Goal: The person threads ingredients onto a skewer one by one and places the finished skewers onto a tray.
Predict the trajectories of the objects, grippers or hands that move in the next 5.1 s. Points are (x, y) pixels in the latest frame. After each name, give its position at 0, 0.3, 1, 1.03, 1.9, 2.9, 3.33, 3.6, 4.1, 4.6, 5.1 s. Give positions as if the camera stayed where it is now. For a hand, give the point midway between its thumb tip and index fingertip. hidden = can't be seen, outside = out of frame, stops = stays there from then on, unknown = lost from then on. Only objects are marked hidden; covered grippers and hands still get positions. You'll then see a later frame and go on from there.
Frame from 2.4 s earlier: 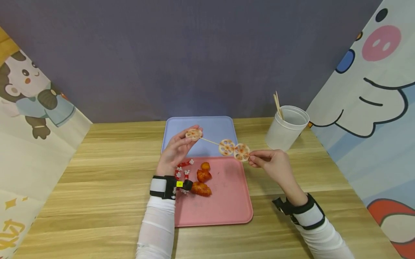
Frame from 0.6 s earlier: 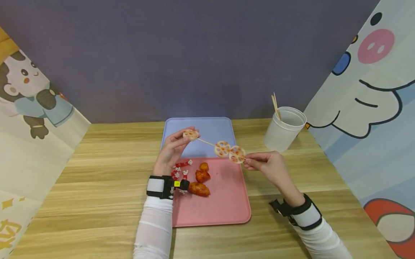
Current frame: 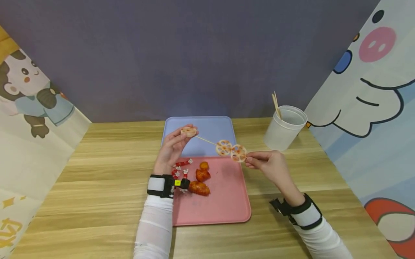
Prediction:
wooden skewer with lotus root slices: (229, 150) (229, 149) (228, 150) (228, 150) (227, 150) (225, 153) (224, 146) (223, 137) stops
lotus root slice: (189, 132) (189, 131) (192, 132) (193, 132) (201, 137) (209, 142) (216, 134) (217, 127) stops
left hand: (189, 130) (189, 130) (194, 131) (194, 131) (203, 136) (211, 141) (196, 136) (176, 140) (155, 144) (146, 143) (145, 144)
right hand: (250, 158) (251, 158) (250, 159) (250, 159) (248, 160) (244, 166) (240, 165) (236, 155) (232, 145) (229, 148) (228, 151)

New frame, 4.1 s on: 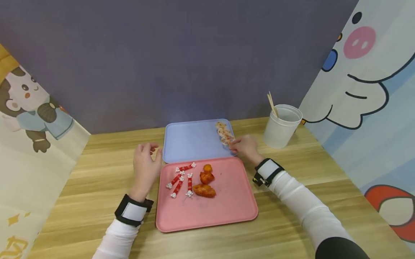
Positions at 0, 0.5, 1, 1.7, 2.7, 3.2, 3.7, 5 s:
wooden skewer: hidden hidden hidden hidden hidden (274, 109) (274, 109) (290, 112)
left hand: (159, 149) (150, 149) (148, 149) (149, 149) (174, 138) (178, 137) (178, 139) (195, 134)
right hand: (232, 146) (230, 149) (229, 151) (233, 135) (281, 110) (280, 109) (281, 108) (308, 108)

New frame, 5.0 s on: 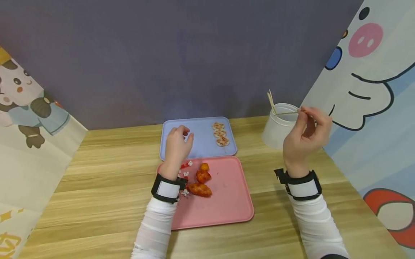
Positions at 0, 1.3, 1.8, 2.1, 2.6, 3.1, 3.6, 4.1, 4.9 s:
wooden skewer: (289, 113) (251, 136) (242, 141) (234, 135) (222, 142) (217, 136) (217, 137) (220, 139) (235, 143)
left hand: (192, 133) (227, 142) (230, 148) (230, 143) (225, 140) (223, 138) (222, 137) (222, 155) (203, 175)
right hand: (309, 109) (258, 134) (252, 138) (253, 133) (239, 149) (238, 161) (241, 162) (249, 159) (263, 157)

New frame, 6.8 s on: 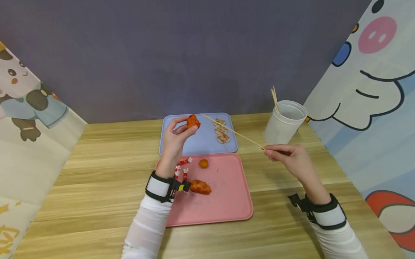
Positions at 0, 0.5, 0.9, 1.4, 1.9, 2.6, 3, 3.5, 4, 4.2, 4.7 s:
wooden skewer: (233, 132) (228, 137) (228, 138) (228, 137) (228, 137) (229, 135) (228, 137) (229, 137) (230, 139) (227, 139) (226, 139)
red-orange chicken chunk: (193, 122) (187, 118) (185, 116) (187, 116) (186, 117) (187, 117) (187, 116) (189, 118) (193, 120) (200, 123) (215, 130)
left hand: (193, 122) (182, 115) (182, 114) (184, 115) (184, 115) (184, 115) (184, 115) (187, 115) (192, 118) (199, 122) (215, 129)
right hand: (268, 150) (265, 154) (265, 155) (265, 155) (266, 155) (267, 155) (266, 156) (267, 155) (265, 155) (262, 157) (259, 158)

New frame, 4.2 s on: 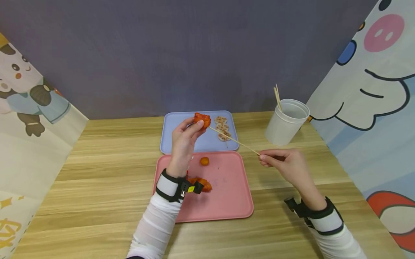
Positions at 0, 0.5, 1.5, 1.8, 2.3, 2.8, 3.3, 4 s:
wooden skewer: (229, 137) (227, 137) (224, 137) (225, 138) (225, 138) (240, 136) (251, 137) (253, 137)
red-orange chicken chunk: (202, 121) (216, 128) (231, 139) (246, 150) (245, 149) (262, 148) (274, 149) (274, 149)
left hand: (201, 120) (217, 127) (232, 139) (246, 150) (247, 149) (220, 166) (203, 187) (201, 188)
right hand: (263, 156) (261, 157) (259, 158) (256, 160) (256, 159) (271, 156) (282, 156) (284, 156)

